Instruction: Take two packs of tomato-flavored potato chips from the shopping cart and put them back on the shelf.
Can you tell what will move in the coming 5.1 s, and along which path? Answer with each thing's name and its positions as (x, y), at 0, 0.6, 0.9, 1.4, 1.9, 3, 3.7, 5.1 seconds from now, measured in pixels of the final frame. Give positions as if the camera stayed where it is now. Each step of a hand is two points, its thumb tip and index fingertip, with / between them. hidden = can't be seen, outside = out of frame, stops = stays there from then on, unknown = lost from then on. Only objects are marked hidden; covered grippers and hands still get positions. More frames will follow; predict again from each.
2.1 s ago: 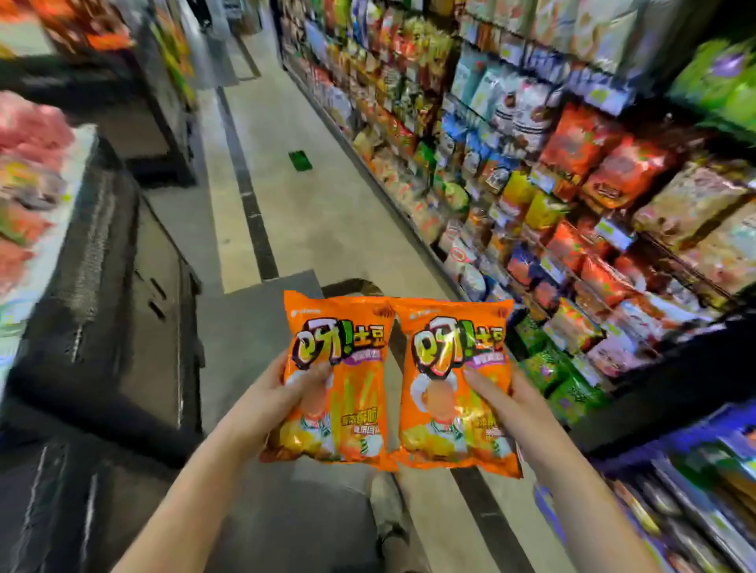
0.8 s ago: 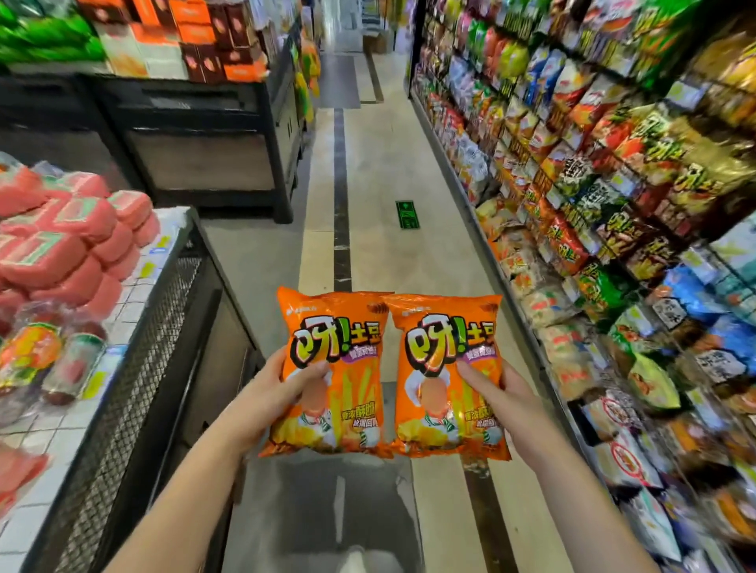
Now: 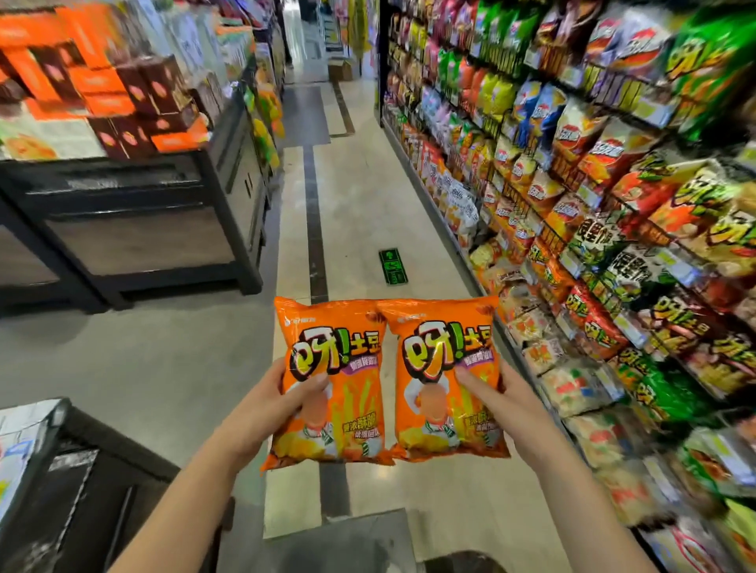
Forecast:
orange potato chip bag: (331, 383) (392, 237) (456, 203) (603, 153) outside outside outside outside
orange potato chip bag: (444, 378) (472, 274) (530, 250) (695, 209) outside outside outside outside
left hand: (328, 374)/(319, 358) (394, 229)/(399, 222) (456, 193)/(466, 187) (605, 144)/(609, 133) outside outside outside outside
right hand: (457, 370)/(460, 349) (477, 261)/(493, 263) (537, 237)/(556, 242) (709, 196)/(724, 204) outside outside outside outside

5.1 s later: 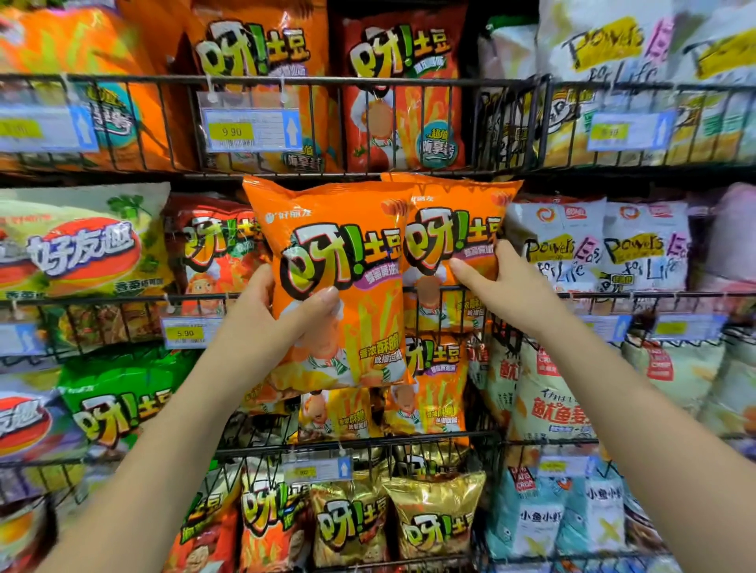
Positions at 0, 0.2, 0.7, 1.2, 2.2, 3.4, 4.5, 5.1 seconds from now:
orange potato chip bag: (334, 286) (333, 289) (327, 233) (305, 184) (334, 236) (327, 253) hidden hidden
left hand: (330, 290)/(315, 276) (331, 292)/(314, 277) (316, 236)/(306, 227) (288, 219)/(268, 179) (311, 260)/(292, 217) (320, 269)/(279, 241) outside unknown
right hand: (451, 260)/(479, 270) (456, 267)/(475, 251) (374, 240)/(397, 197) (353, 205)/(378, 160) (359, 257)/(381, 221) (353, 277)/(375, 252) outside unknown

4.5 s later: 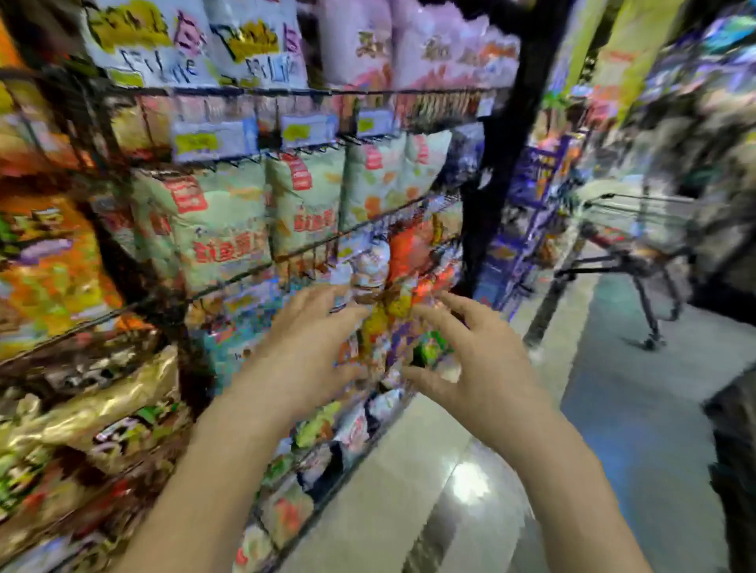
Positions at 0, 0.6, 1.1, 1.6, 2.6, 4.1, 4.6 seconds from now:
left hand: (372, 365)/(374, 299) (670, 314)/(673, 279) (671, 260)/(675, 236) (660, 206)/(664, 190) (675, 183)/(676, 174) (656, 198)/(655, 198) (634, 213)/(626, 214)
right hand: (400, 366)/(413, 311) (700, 336)/(717, 301) (693, 268)/(707, 243) (678, 212)/(692, 200) (689, 188)/(698, 179) (664, 200)/(667, 198) (655, 213)/(659, 216)

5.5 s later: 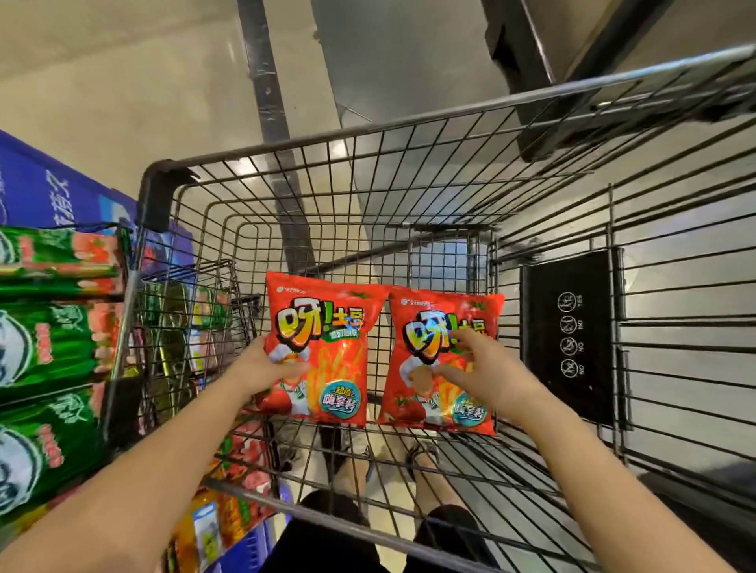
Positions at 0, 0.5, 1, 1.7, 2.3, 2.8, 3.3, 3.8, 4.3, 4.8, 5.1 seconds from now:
red tomato-flavored chip bag: (319, 348) (315, 346) (309, 351) (275, 316) (164, 330) (168, 564) outside hidden hidden hidden hidden
red tomato-flavored chip bag: (441, 359) (441, 360) (438, 362) (457, 323) (525, 300) (518, 281) outside outside hidden hidden hidden
left hand: (310, 370)/(291, 349) (307, 365)/(285, 332) (307, 370)/(295, 336) (266, 350)/(262, 302) outside/(144, 293) outside unknown
right hand: (433, 366)/(451, 328) (452, 363)/(485, 353) (431, 370)/(451, 366) (467, 345)/(481, 312) (585, 386)/(602, 298) (736, 415)/(618, 253) outside unknown

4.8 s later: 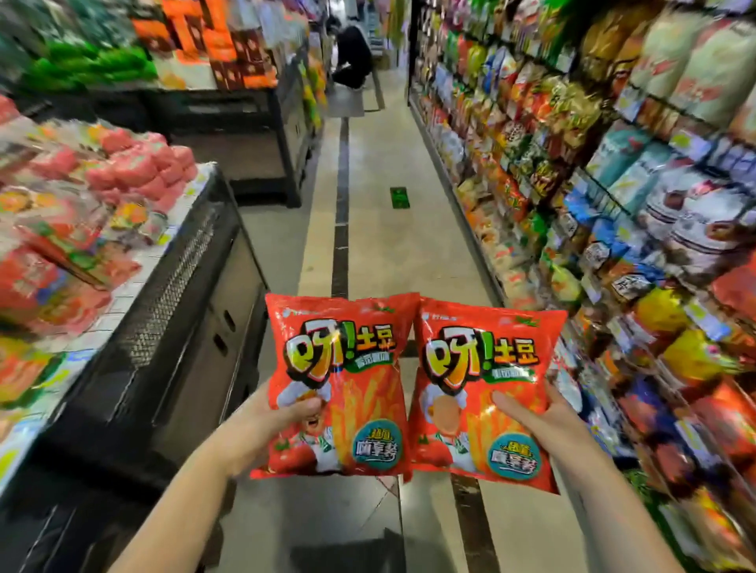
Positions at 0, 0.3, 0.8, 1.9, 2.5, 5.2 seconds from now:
red tomato-flavored chip bag: (338, 385) (290, 301) (263, 209) (361, 108) (439, 70) hidden
red tomato-flavored chip bag: (483, 391) (404, 300) (353, 211) (419, 131) (487, 101) outside
left hand: (317, 407)/(328, 379) (271, 312)/(281, 298) (253, 213)/(258, 207) (351, 109)/(354, 107) (428, 69)/(438, 67) unknown
right hand: (493, 398)/(503, 374) (399, 291)/(417, 282) (339, 193)/(361, 198) (408, 112)/(421, 115) (463, 69)/(480, 77) outside

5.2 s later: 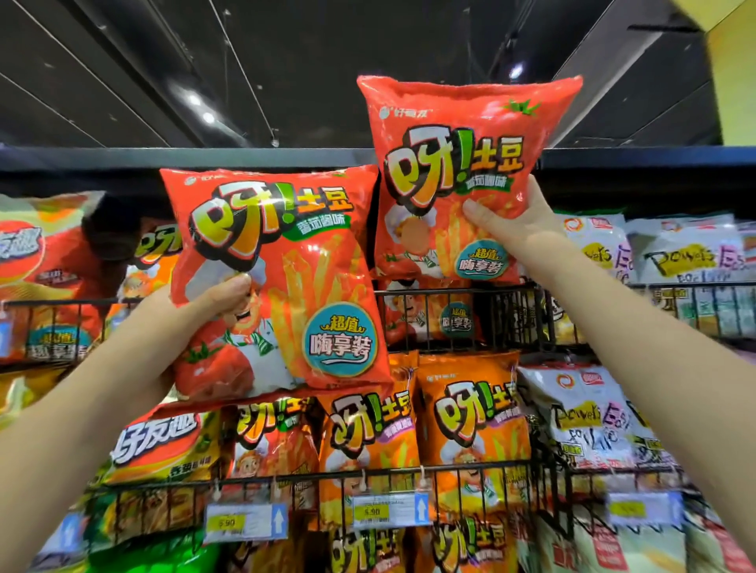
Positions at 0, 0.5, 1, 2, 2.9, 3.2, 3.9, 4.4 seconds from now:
red tomato-flavored chip bag: hidden hidden (285, 306) (329, 285) (297, 183) (306, 234) (310, 278) (313, 280)
red tomato-flavored chip bag: (458, 183) (439, 250) (447, 273) (458, 275) stops
right hand: (461, 203)/(486, 179) (449, 261)/(458, 238) (451, 276)/(472, 278) (446, 265)/(463, 228) (331, 220)/(358, 170) (329, 255)/(356, 224) (330, 277)/(371, 268) (373, 259)/(395, 222)

